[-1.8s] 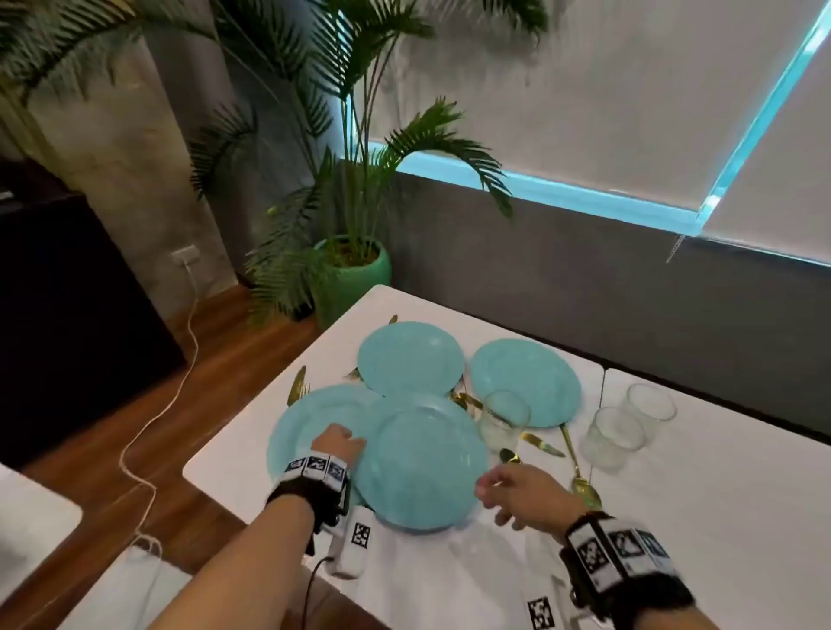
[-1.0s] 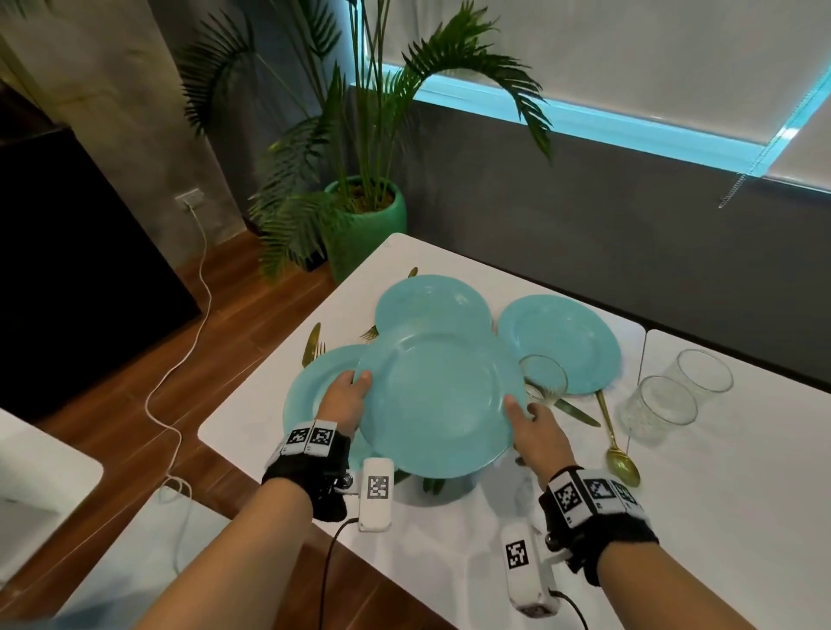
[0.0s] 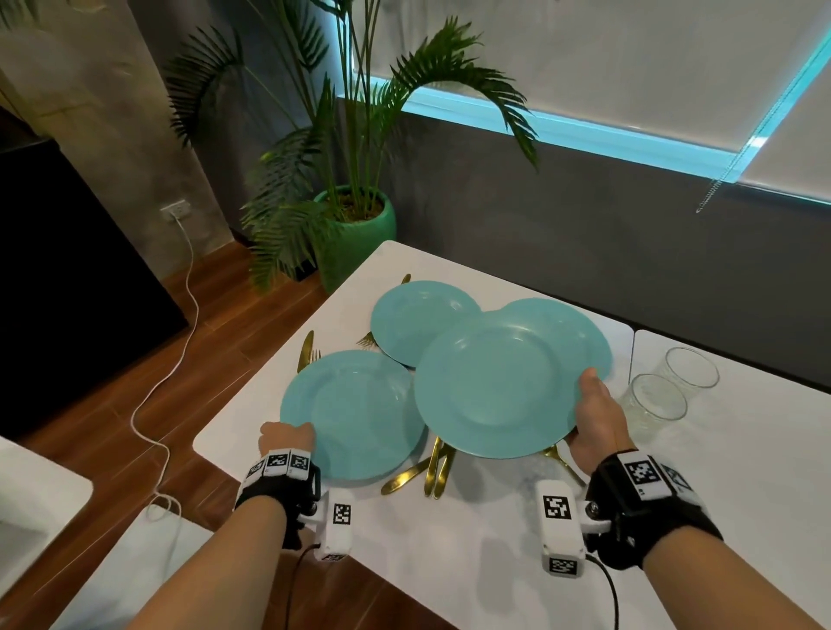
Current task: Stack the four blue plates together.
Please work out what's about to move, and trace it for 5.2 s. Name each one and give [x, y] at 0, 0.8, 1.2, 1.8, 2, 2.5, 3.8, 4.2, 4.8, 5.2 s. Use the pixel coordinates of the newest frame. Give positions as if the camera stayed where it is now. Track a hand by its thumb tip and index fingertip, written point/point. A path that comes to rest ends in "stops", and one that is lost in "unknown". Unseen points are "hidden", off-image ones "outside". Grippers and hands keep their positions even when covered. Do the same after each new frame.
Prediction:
blue plate: [500, 383] [507, 350] [566, 357] [606, 327] [590, 326] [515, 298] [449, 297] [434, 307] [453, 297] [476, 334]
blue plate: [352, 414] [452, 355] [594, 368] hidden hidden hidden hidden hidden hidden hidden
blue plate: [423, 320] [423, 320] [423, 320] [423, 320] [431, 316] [421, 292] hidden hidden hidden hidden
blue plate: [565, 338] [565, 338] [565, 338] [565, 338] [565, 338] [565, 338] [565, 338] [575, 299] [605, 231] [615, 300]
left hand: [306, 431]/[279, 437] [366, 328]/[378, 335] [451, 329]/[472, 331] [406, 355]/[392, 350] [403, 340]/[395, 352] [381, 302]/[376, 300] [393, 299]/[388, 291] [383, 307]/[379, 301] [395, 299]/[394, 295] [409, 332]/[406, 322]
right hand: [587, 367]/[566, 362] [604, 327]/[577, 328] [656, 343]/[627, 344] [701, 311]/[682, 320] [678, 310]/[661, 317] [598, 286]/[577, 284] unknown

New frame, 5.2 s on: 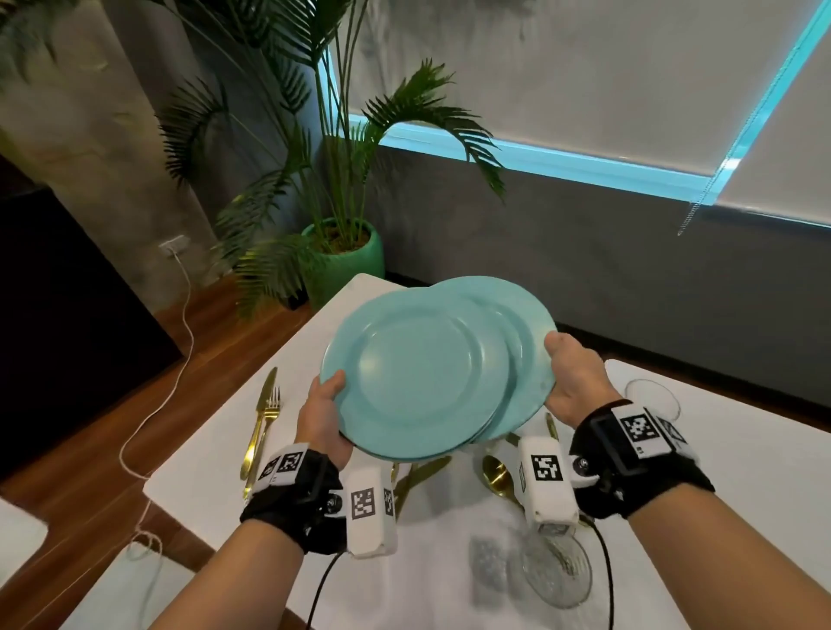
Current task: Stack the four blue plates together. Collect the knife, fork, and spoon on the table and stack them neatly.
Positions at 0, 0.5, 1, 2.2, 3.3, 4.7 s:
blue plate: [415, 374] [410, 439] [329, 444] [315, 445] [322, 448] [322, 448]
blue plate: [491, 355] [423, 443] hidden hidden hidden hidden
gold fork: [262, 435] [262, 435] [262, 435] [262, 435] [266, 435] [324, 430]
gold spoon: [391, 468] [391, 468] [391, 468] [391, 468] [391, 468] [410, 481]
left hand: [347, 374]/[348, 363] [331, 423]/[329, 409] [271, 431]/[269, 412] [240, 439]/[246, 437] [257, 435]/[264, 429] [319, 423]/[329, 432]
right hand: [540, 340]/[533, 340] [492, 425]/[479, 428] [400, 434]/[390, 437] [363, 476]/[365, 476] [411, 477]/[408, 480] [411, 482]/[424, 489]

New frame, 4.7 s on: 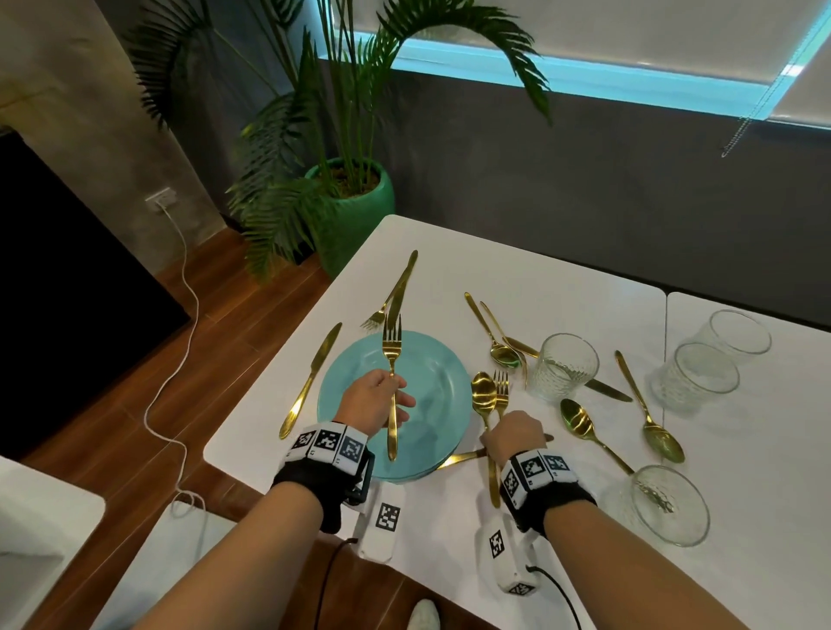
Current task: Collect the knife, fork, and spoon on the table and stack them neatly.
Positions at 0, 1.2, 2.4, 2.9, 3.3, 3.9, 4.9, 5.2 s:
gold spoon: [488, 429] [438, 417] hidden hidden hidden hidden hidden hidden
gold fork: [500, 429] [506, 434] [438, 421] hidden hidden hidden hidden hidden
gold spoon: [602, 444] [602, 444] [602, 444] [577, 443] [554, 416] [450, 398] hidden hidden
gold spoon: [491, 333] [491, 333] [491, 333] [491, 333] [491, 333] [491, 333] [464, 328] [441, 360]
bunch of gold cutlery: hidden [427, 418] [441, 421] [433, 418] [431, 415] [433, 410] [389, 370] [386, 347]
left hand: [393, 376]/[404, 384] [432, 399]/[438, 415] [444, 406]/[451, 424] [440, 401]/[443, 419] [442, 404]/[445, 414] [438, 388]/[446, 408] [397, 361]/[402, 369] [391, 332]/[395, 342]
right hand: [488, 429]/[499, 436] [498, 428]/[512, 435] [552, 423]/[562, 427] [574, 444]/[574, 444] [558, 422]/[557, 416] [443, 404]/[454, 414] [482, 336]/[480, 348] [437, 341]/[435, 340]

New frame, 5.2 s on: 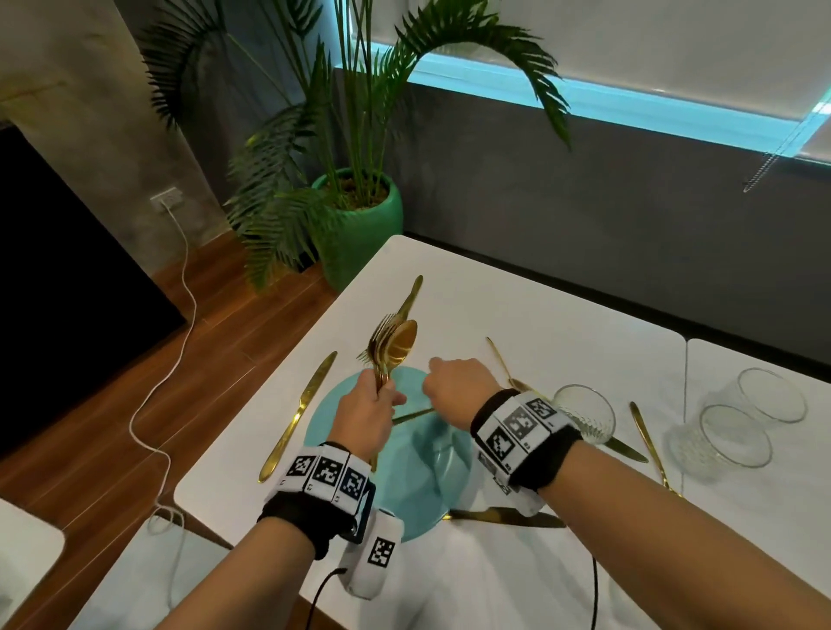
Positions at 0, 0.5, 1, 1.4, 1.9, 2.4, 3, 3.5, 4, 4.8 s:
gold spoon: [441, 407] [392, 405] hidden hidden hidden hidden hidden hidden hidden hidden
gold fork: [508, 370] [503, 371] [499, 371] [457, 397] [455, 397] [458, 398] hidden hidden hidden hidden
gold spoon: [658, 461] [658, 461] [658, 461] [658, 461] [658, 461] [658, 461] [636, 439] [623, 321] [443, 393] hidden
bunch of gold cutlery: [382, 390] [382, 409] [359, 417] [376, 389] [446, 420] [467, 422] [444, 425] [426, 401] [396, 399] [327, 388]
left hand: [388, 375]/[393, 384] [387, 399]/[394, 415] [366, 401]/[374, 415] [383, 373]/[389, 388] [453, 408]/[459, 430] [478, 410]/[482, 435] [457, 417]/[462, 432] [442, 388]/[443, 398] [406, 388]/[418, 404] [334, 373]/[339, 394]
right hand: [438, 387]/[437, 383] [441, 345]/[443, 348] [503, 377]/[499, 382] [436, 381]/[434, 379] [481, 410]/[473, 401] [653, 443]/[651, 432] [633, 449]/[630, 441] [627, 320]/[629, 320] [429, 407]/[426, 417] [398, 326]/[386, 330]

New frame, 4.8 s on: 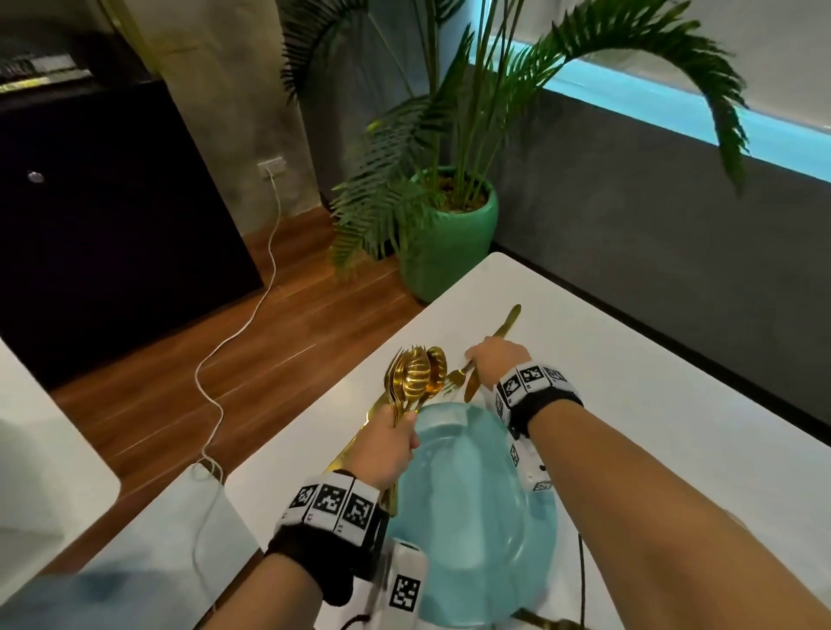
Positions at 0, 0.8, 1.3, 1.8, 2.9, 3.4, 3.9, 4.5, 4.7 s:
gold fork: [478, 356] [505, 351] [441, 444] hidden hidden hidden hidden hidden hidden
gold knife: [707, 546] [707, 546] [707, 546] [707, 546] [636, 464] [602, 468] [538, 423] [485, 431] [485, 422]
bunch of gold cutlery: [401, 418] [396, 428] [427, 452] [450, 458] [440, 446] [443, 445] [454, 441] [459, 446] [455, 436]
left hand: [411, 404]/[413, 430] [406, 413]/[411, 419] [437, 431]/[453, 453] [461, 447]/[468, 462] [450, 435]/[455, 444] [459, 443]/[461, 448] [475, 437]/[473, 438] [485, 447]/[487, 453] [475, 437]/[478, 442]
right hand: [486, 361]/[469, 360] [508, 341]/[508, 346] [443, 440]/[444, 454] [589, 415]/[594, 440] [617, 468]/[611, 470] [590, 475]/[588, 479] [526, 455]/[535, 467] [463, 476]/[476, 482] [490, 440]/[501, 438]

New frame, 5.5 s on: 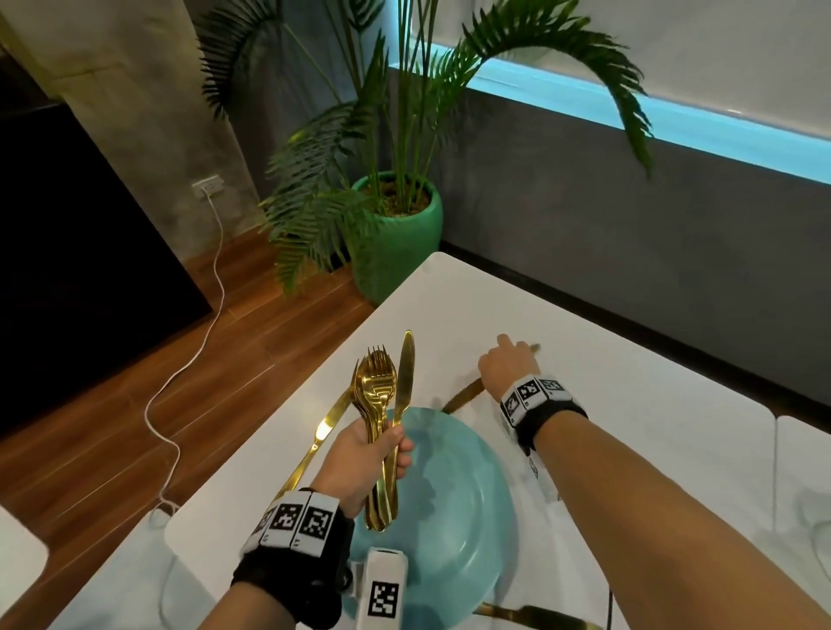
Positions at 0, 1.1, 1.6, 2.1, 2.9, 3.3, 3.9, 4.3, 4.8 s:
gold knife: [401, 409] [420, 448] hidden hidden hidden hidden hidden hidden hidden
gold knife: [490, 379] [508, 423] [480, 520] hidden hidden hidden hidden hidden hidden
gold knife: [539, 617] [539, 617] [539, 617] outside outside outside [475, 571] hidden hidden
bunch of gold cutlery: [380, 433] [400, 459] [452, 528] [448, 542] [446, 572] [453, 577] [444, 574] [356, 520] [232, 452]
left hand: [399, 424]/[402, 429] [418, 456]/[425, 461] [468, 521]/[485, 527] [460, 539]/[469, 544] [464, 578]/[472, 583] [470, 578]/[476, 581] [461, 566]/[483, 580] [370, 504]/[380, 512] [240, 445]/[248, 448]
right hand: [489, 362]/[487, 367] [500, 424]/[509, 437] [466, 527]/[473, 546] [511, 623]/[508, 612] outside outside [461, 576]/[474, 595] [382, 522]/[396, 520] [317, 434]/[326, 429]

